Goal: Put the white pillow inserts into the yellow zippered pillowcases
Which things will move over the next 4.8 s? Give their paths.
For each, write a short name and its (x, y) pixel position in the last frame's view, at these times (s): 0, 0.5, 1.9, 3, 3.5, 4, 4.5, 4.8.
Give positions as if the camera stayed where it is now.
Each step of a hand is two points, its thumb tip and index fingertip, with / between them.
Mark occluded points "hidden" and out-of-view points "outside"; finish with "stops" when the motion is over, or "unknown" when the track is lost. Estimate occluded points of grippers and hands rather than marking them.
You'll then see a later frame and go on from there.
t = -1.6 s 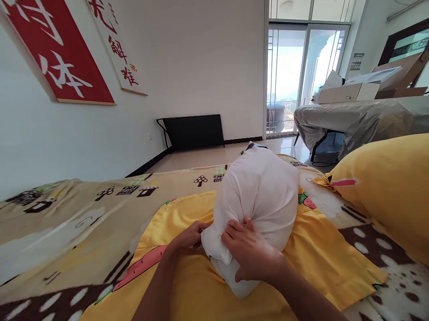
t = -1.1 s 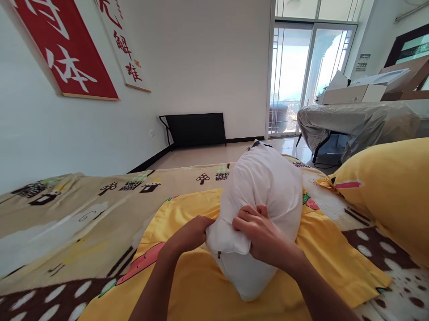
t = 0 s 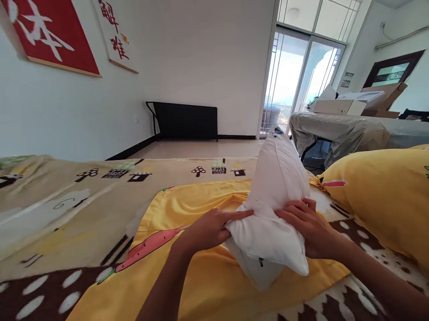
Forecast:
white pillow insert: (275, 205) (268, 200) (273, 186) (264, 199) (266, 207) (270, 207) (270, 206) (271, 199)
right hand: (288, 237)/(274, 217) (267, 271)/(255, 234) (228, 193)/(227, 198) (225, 209)/(219, 203) (259, 193)/(250, 195) (259, 199)/(255, 202) (250, 223)/(227, 184) (242, 216)/(233, 203)

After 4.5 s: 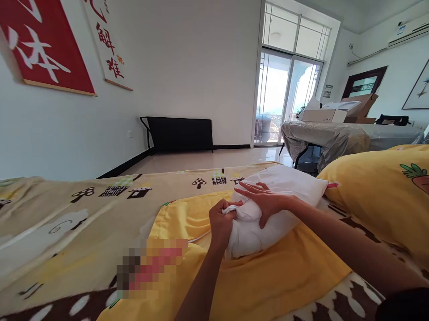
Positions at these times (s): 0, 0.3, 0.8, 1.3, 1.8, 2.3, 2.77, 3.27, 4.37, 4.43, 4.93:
white pillow insert: (276, 209) (276, 203) (283, 200) (261, 177) (260, 185) (261, 199) (267, 194) (280, 206) (296, 210) (295, 210) (290, 210)
yellow carrot-print pillowcase: (241, 267) (241, 267) (241, 267) (241, 267) (240, 250) (230, 258) (239, 260) (229, 264) (235, 267) (233, 266) (233, 274)
left hand: (235, 213)/(227, 215) (248, 220)/(249, 222) (245, 217)/(244, 218) (242, 238)/(233, 258) (288, 280)/(279, 246) (285, 270)/(280, 243) (228, 230)/(227, 228) (208, 203)/(213, 210) (210, 218)/(213, 211) (208, 219)/(211, 212) (190, 216)/(190, 214)
right hand: (259, 227)/(234, 191) (250, 221)/(240, 210) (246, 212)/(245, 209) (253, 152)/(255, 156) (207, 183)/(210, 186) (221, 189)/(222, 189) (228, 177)/(229, 177) (223, 205)/(223, 204) (224, 213)/(221, 211) stops

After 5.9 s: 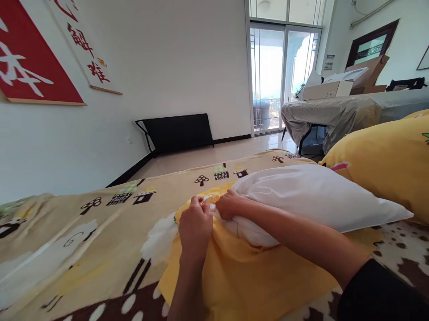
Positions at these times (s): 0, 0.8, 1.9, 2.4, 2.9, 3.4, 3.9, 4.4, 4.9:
white pillow insert: (305, 202) (307, 211) (314, 220) (314, 212) (314, 205) (314, 199) (314, 199) (314, 197) (320, 201)
yellow carrot-print pillowcase: (245, 266) (232, 266) (191, 268) (187, 253) (183, 247) (223, 229) (232, 234) (231, 226) (225, 226)
left hand: (203, 205)/(203, 202) (214, 209)/(215, 208) (190, 209)/(197, 206) (225, 219)/(231, 206) (232, 208)/(231, 194) (216, 209)/(216, 208) (228, 213)/(229, 213) (264, 224)/(266, 219) (255, 228)/(260, 219)
right hand: (224, 216)/(221, 211) (225, 221)/(214, 215) (229, 229)/(229, 218) unknown

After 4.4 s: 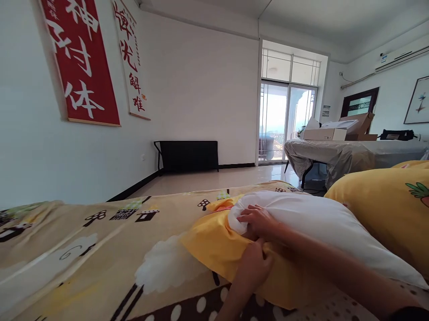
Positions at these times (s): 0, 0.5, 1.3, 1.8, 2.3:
yellow carrot-print pillowcase: (235, 254) (230, 252) (237, 251) (244, 253) (249, 250)
left hand: (267, 256)/(269, 251) (259, 257)/(264, 248) (209, 232)/(207, 229) (201, 220)/(203, 214) (207, 224)/(208, 221)
right hand: (247, 226)/(241, 226) (253, 246)/(254, 250) (270, 248)/(266, 246) (237, 221)/(235, 217) (214, 237)/(213, 235)

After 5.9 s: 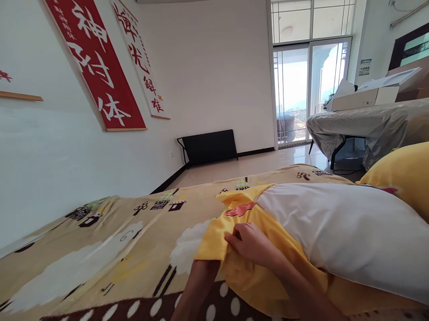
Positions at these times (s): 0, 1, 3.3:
yellow carrot-print pillowcase: (258, 254) (264, 253) (264, 248)
left hand: (219, 241)/(216, 227) (221, 249)/(218, 253) (205, 241)/(212, 227)
right hand: (228, 236)/(232, 244) (227, 234)/(228, 239) (211, 254)/(219, 250)

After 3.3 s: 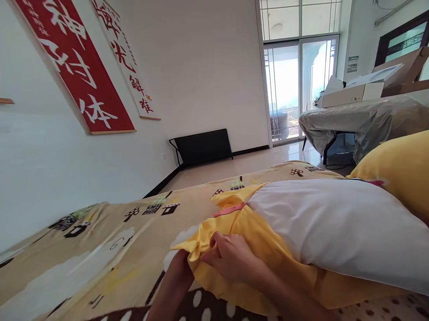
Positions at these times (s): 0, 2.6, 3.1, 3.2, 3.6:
right hand: (204, 259)/(212, 254) (227, 299)/(228, 290) (212, 247)/(219, 251) (215, 246)/(220, 250) (217, 238)/(221, 241)

